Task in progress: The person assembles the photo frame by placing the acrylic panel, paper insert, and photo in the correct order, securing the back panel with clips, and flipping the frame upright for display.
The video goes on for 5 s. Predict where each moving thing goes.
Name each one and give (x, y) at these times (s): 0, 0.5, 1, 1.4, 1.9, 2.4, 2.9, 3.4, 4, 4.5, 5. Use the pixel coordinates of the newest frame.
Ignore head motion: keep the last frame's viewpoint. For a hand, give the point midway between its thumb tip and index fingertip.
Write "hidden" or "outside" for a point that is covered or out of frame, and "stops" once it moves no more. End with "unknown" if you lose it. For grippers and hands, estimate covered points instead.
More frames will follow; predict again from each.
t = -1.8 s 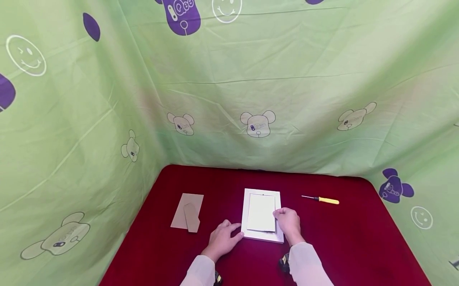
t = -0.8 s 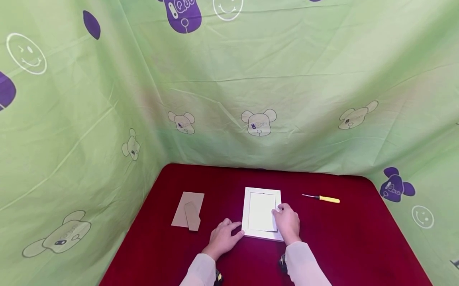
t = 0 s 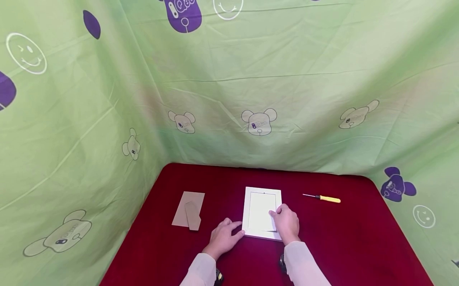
left hand: (248, 229) (248, 229) (248, 229) (248, 229) (248, 230) (248, 230) (248, 230) (248, 230) (241, 226) (220, 213) (191, 211)
right hand: (280, 215) (280, 215) (280, 215) (280, 215) (289, 212) (299, 216) (291, 226) stops

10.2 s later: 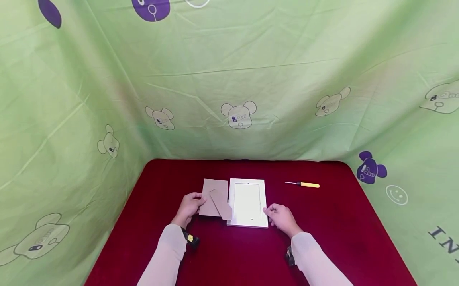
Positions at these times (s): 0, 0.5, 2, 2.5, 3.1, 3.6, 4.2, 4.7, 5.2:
brown back panel with stand: (214, 199) (223, 199) (239, 202) (243, 203) (245, 203) stops
left hand: (209, 200) (219, 200) (235, 203) (239, 204) (242, 204) stops

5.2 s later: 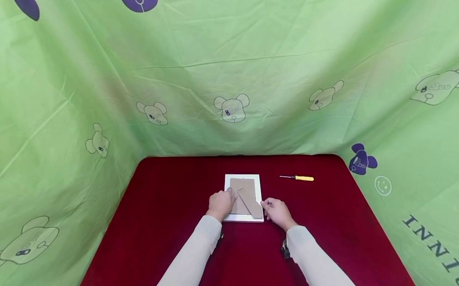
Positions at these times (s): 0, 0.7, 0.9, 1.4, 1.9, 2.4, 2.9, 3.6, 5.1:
yellow-handled screwdriver: (297, 178) (297, 178) (297, 178) (297, 178) (297, 178) (297, 178) (297, 178) (295, 178) (287, 200)
left hand: (238, 198) (239, 200) (239, 200) (233, 198) (229, 201) (229, 208) (230, 200) stops
right hand: (268, 208) (267, 207) (268, 207) (267, 208) (267, 208) (266, 208) (268, 209) (296, 177) (286, 203)

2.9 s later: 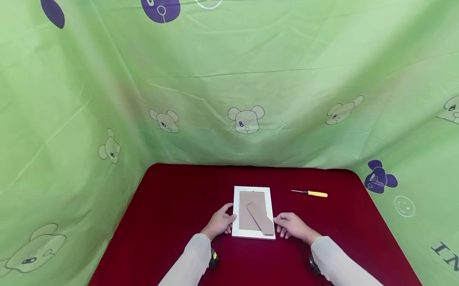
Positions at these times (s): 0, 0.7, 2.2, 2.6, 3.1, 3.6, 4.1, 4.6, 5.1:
yellow-handled screwdriver: (310, 193) (308, 192) (301, 216) (287, 222) (282, 223) (280, 227) (277, 232) (275, 235) (275, 235)
right hand: (280, 224) (309, 191) (299, 219) (285, 224) (279, 224) (277, 228) (271, 230) (271, 234) (270, 236)

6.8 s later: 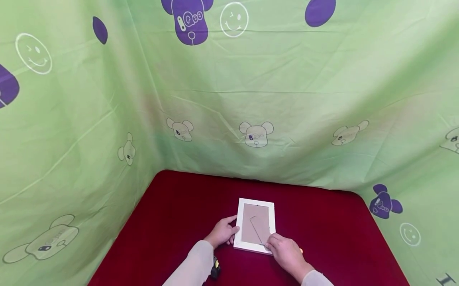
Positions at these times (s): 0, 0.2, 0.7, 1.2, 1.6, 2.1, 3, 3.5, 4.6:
right hand: (273, 249) (272, 248) (271, 248) (271, 247) (271, 247) (274, 241) (276, 235) stops

